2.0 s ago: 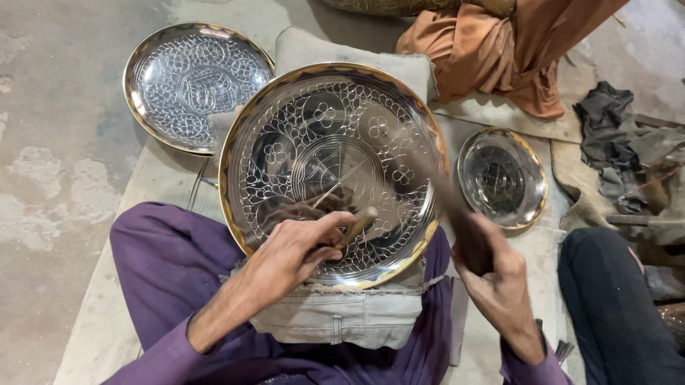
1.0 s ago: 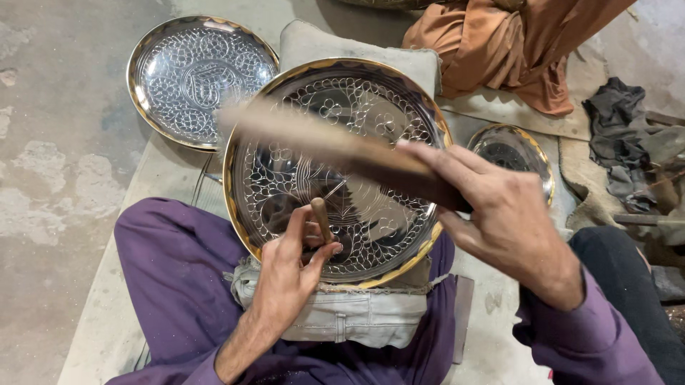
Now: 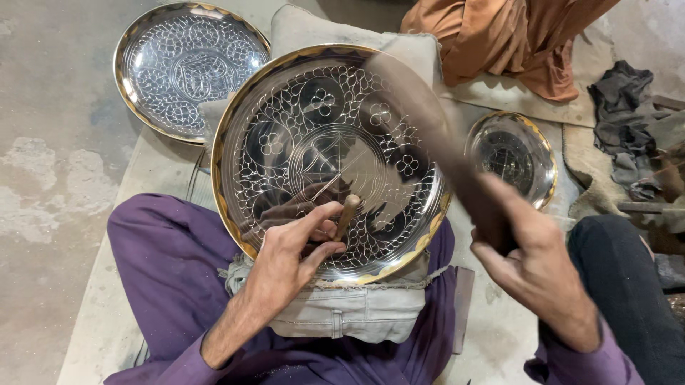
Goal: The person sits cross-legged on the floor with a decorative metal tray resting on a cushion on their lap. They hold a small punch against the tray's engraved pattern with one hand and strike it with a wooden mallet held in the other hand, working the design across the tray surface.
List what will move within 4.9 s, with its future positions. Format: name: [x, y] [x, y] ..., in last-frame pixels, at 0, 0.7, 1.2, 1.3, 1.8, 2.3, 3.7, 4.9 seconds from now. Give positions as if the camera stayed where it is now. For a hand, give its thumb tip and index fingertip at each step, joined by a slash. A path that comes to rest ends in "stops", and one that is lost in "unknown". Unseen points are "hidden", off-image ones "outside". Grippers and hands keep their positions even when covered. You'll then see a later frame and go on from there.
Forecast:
small engraving punch: [346, 217] [377, 237] [380, 263] [378, 266] [359, 201] [384, 236] [352, 215] [322, 213]
long wooden mallet: [447, 155] [507, 233] [505, 309] [440, 300] [543, 329] [520, 252] [398, 192] [358, 178]
left hand: [343, 248]/[341, 202] [347, 261]/[377, 220] [348, 266]/[387, 249] [344, 267]/[383, 252] [351, 233]/[365, 191] [354, 253]/[389, 221] [344, 242]/[347, 198] [337, 237]/[318, 204]
right hand: [472, 242]/[480, 172] [460, 282]/[481, 253] [446, 329]/[471, 313] [434, 339]/[448, 312] [446, 339]/[485, 320] [468, 298]/[496, 285] [468, 249]/[453, 198] [437, 189]/[389, 149]

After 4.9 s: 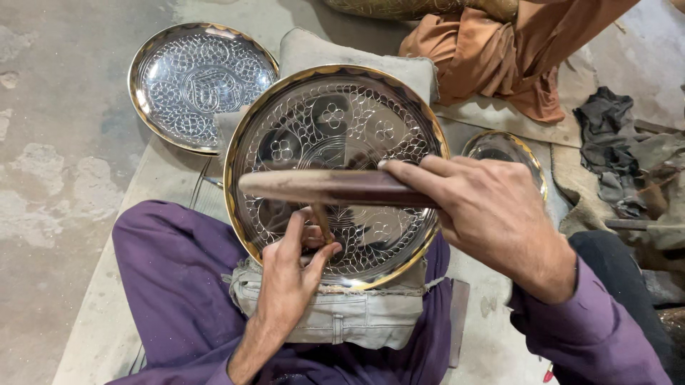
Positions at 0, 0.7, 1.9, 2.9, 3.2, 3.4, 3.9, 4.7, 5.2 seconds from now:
small engraving punch: [322, 222] [360, 227] [378, 264] [385, 253] [374, 235] [360, 220] [331, 219] [322, 228] [336, 222]
long wooden mallet: [359, 188] [419, 181] [461, 307] [488, 287] [429, 237] [465, 204] [386, 130] [368, 194] [378, 192]
left hand: [336, 246]/[319, 213] [345, 256]/[353, 214] [344, 270]/[382, 252] [354, 257]/[388, 237] [347, 254]/[374, 215] [345, 246]/[354, 206] [333, 246]/[326, 212] [335, 241]/[313, 211] [344, 245]/[331, 209]
right hand: [433, 200]/[389, 161] [458, 246]/[454, 195] [440, 325]/[454, 297] [444, 305]/[455, 291] [466, 291]/[463, 254] [450, 256]/[463, 209] [435, 196]/[421, 140] [428, 195]/[391, 160] [449, 204]/[417, 171]

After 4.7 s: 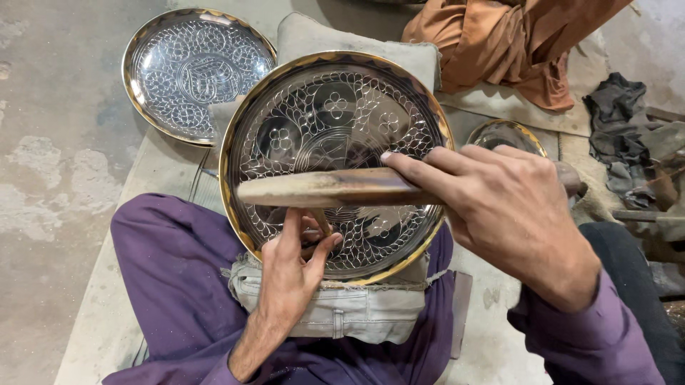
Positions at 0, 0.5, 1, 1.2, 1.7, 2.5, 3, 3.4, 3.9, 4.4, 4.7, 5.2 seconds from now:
small engraving punch: [322, 221] [337, 215] [358, 219] [365, 217] [374, 229] [371, 252] [387, 237] [387, 250] [374, 220] [338, 201] [322, 205] [319, 206]
long wooden mallet: [369, 187] [379, 185] [401, 196] [457, 197] [464, 235] [426, 261] [493, 252] [453, 268] [468, 211] [388, 163] [351, 151] [358, 154]
left hand: [336, 234]/[313, 204] [345, 238]/[331, 201] [350, 245]/[355, 202] [354, 247]/[362, 203] [354, 255]/[377, 212] [341, 257]/[380, 235] [357, 248]/[392, 222] [356, 243]/[393, 234] [337, 240]/[372, 200] [335, 227]/[332, 190] [334, 230]/[318, 195] [335, 225]/[319, 194]
right hand: [431, 188]/[393, 152] [453, 196]/[420, 163] [473, 233]/[450, 190] [465, 257]/[459, 204] [458, 275]/[460, 232] [458, 296]/[459, 270] [437, 295]/[448, 291] [449, 281]/[462, 271] [462, 258]/[482, 234] [470, 204]/[447, 157] [436, 189]/[410, 136] [440, 190]/[406, 125]

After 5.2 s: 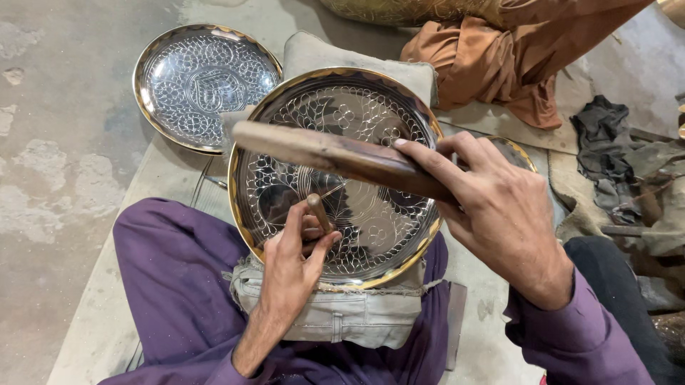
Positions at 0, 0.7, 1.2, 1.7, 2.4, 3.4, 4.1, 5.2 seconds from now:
small engraving punch: [319, 214] [333, 212] [339, 217] [357, 218] [366, 227] [383, 236] [362, 218] [317, 209]
long wooden mallet: [359, 163] [359, 160] [387, 192] [400, 197] [458, 210] [450, 241] [426, 209] [345, 172]
left hand: [334, 232]/[319, 202] [344, 239]/[330, 203] [342, 238]/[334, 201] [349, 245]/[354, 203] [351, 255]/[367, 211] [357, 246]/[389, 222] [341, 235]/[366, 197] [331, 228]/[316, 200]
right hand: [436, 199]/[405, 135] [447, 194]/[412, 145] [464, 213]/[436, 170] [472, 238]/[454, 192] [451, 262]/[459, 225] [450, 282]/[464, 263] [465, 268]/[466, 228] [434, 205]/[396, 150]

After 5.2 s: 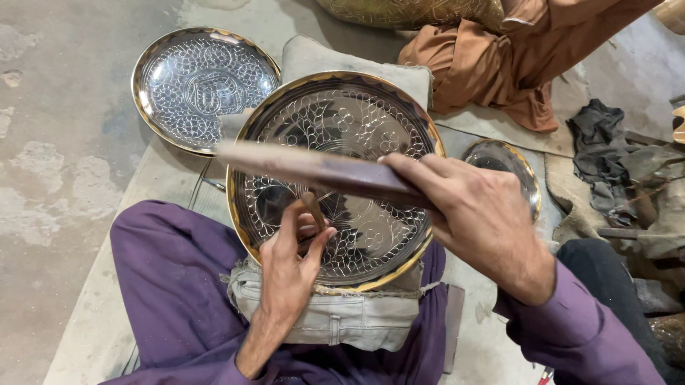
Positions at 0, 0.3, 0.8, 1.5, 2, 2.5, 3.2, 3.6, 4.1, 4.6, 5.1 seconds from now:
small engraving punch: [315, 212] [312, 213] [319, 217] [335, 209] [345, 213] [347, 213] [363, 220] [380, 232] [379, 237] [379, 234] [375, 223]
long wooden mallet: [342, 174] [344, 169] [347, 186] [375, 132] [401, 114] [406, 153] [418, 208] [459, 236] [486, 273] [458, 254] [461, 233]
left hand: [329, 230]/[314, 202] [330, 229]/[313, 205] [331, 234]/[310, 196] [338, 235]/[328, 199] [338, 240]/[338, 204] [341, 242]/[338, 201] [344, 244]/[363, 204] [350, 248]/[381, 221] [347, 250]/[376, 226] [346, 243]/[381, 219] [333, 237]/[373, 207]
right hand: [431, 207]/[394, 153] [421, 193]/[395, 140] [423, 190]/[388, 155] [441, 206]/[425, 160] [431, 206]/[430, 172] [455, 215]/[450, 178] [474, 258]/[466, 221] [450, 276]/[463, 260] [442, 288]/[453, 276] [446, 287]/[465, 268] [456, 274]/[475, 246]

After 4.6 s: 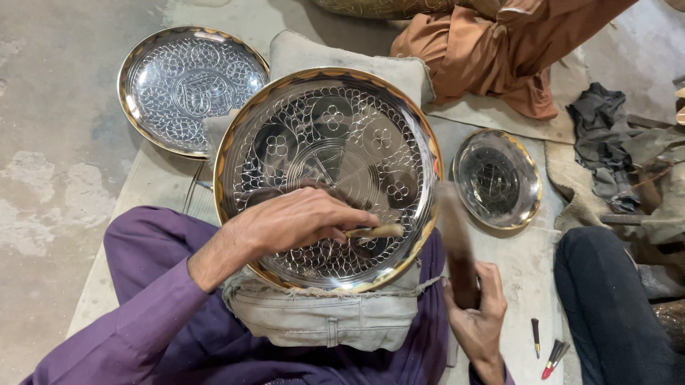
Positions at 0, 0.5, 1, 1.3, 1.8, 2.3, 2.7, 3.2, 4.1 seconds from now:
small engraving punch: [376, 231] [372, 220] [345, 198] [334, 193] [298, 212] [294, 213] [306, 215] [297, 213] [307, 212]
long wooden mallet: [458, 248] [460, 227] [429, 161] [395, 114] [328, 150] [321, 164] [359, 178] [321, 160] [353, 172]
left hand: [343, 241]/[378, 216] [330, 236]/[370, 204] [334, 228]/[340, 184] [325, 222]/[324, 184] [319, 227]/[297, 212] [318, 225]/[295, 207] [326, 231]/[302, 212] [322, 224]/[296, 215] [324, 225]/[306, 207]
right hand: [446, 281]/[465, 261] [457, 267]/[474, 239] [460, 217]/[465, 171] [441, 186]/[434, 130] [414, 170]/[384, 120] [386, 150]/[364, 134] [406, 170]/[368, 140] [394, 158]/[344, 119] [395, 159]/[350, 136]

